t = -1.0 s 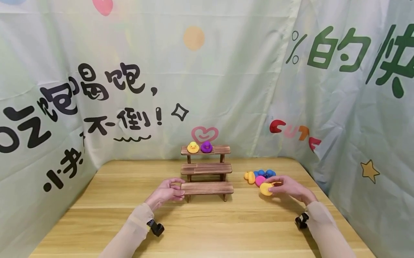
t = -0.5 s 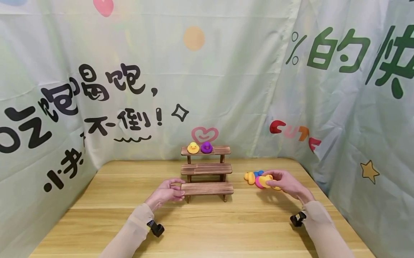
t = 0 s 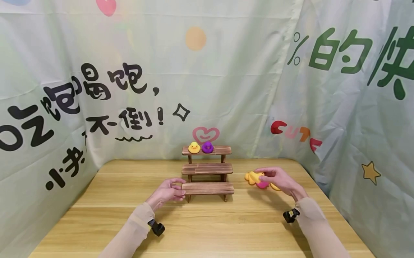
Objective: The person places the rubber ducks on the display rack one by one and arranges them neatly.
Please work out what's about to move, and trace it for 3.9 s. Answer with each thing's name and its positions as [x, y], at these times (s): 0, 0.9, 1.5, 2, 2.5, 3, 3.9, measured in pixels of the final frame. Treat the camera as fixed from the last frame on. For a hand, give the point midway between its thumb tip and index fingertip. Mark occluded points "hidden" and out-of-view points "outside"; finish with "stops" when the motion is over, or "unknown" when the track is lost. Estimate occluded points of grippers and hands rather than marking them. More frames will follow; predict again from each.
yellow rubber duck: [257, 177] [248, 163] [240, 159] [235, 154] [230, 149] [226, 148] [221, 147]
right hand: [261, 176] [252, 161] [243, 158] [238, 153] [233, 147] [229, 145] [223, 144]

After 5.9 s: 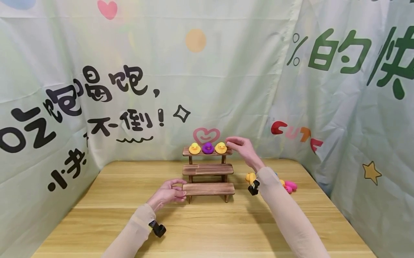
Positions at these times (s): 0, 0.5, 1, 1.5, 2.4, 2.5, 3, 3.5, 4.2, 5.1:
right hand: [230, 142] [239, 145] [245, 152] [251, 157] [263, 170] [264, 172] [266, 179] [265, 182] [263, 186] [263, 185]

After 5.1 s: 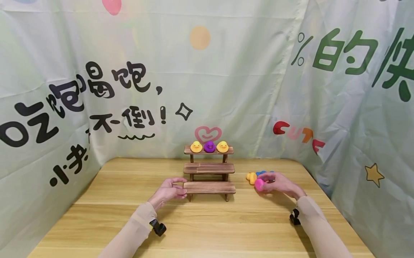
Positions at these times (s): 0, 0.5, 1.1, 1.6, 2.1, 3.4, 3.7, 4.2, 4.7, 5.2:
pink rubber duck: [260, 186] [260, 178] [255, 175] [254, 172] [246, 173] [235, 168] [230, 167] [223, 167] [216, 166] [208, 166]
right hand: [264, 184] [264, 180] [258, 170] [256, 167] [247, 169] [237, 166] [232, 166] [225, 166] [217, 166] [209, 166]

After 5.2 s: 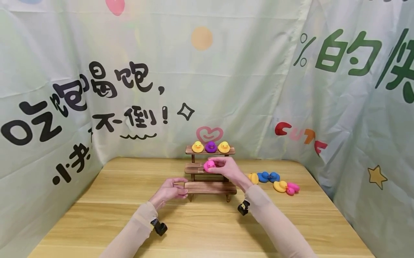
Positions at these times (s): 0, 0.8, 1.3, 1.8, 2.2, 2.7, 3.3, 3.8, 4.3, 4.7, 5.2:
pink rubber duck: [210, 166] [201, 165] [199, 165] stops
right hand: [211, 166] [201, 165] [199, 165] [198, 166] [198, 166] [198, 167] [198, 167] [201, 165] [212, 165] [222, 165] [235, 162]

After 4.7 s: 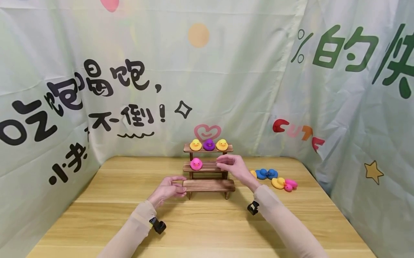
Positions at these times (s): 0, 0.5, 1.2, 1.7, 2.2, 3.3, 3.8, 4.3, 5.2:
orange-yellow rubber duck: [253, 174] [253, 174] [253, 174] [253, 174] [251, 176] [249, 180] [249, 174] [249, 170] [249, 165]
right hand: [220, 163] [234, 160] [245, 161] [252, 166] [254, 173] [249, 179] [250, 172] [249, 169] [247, 164]

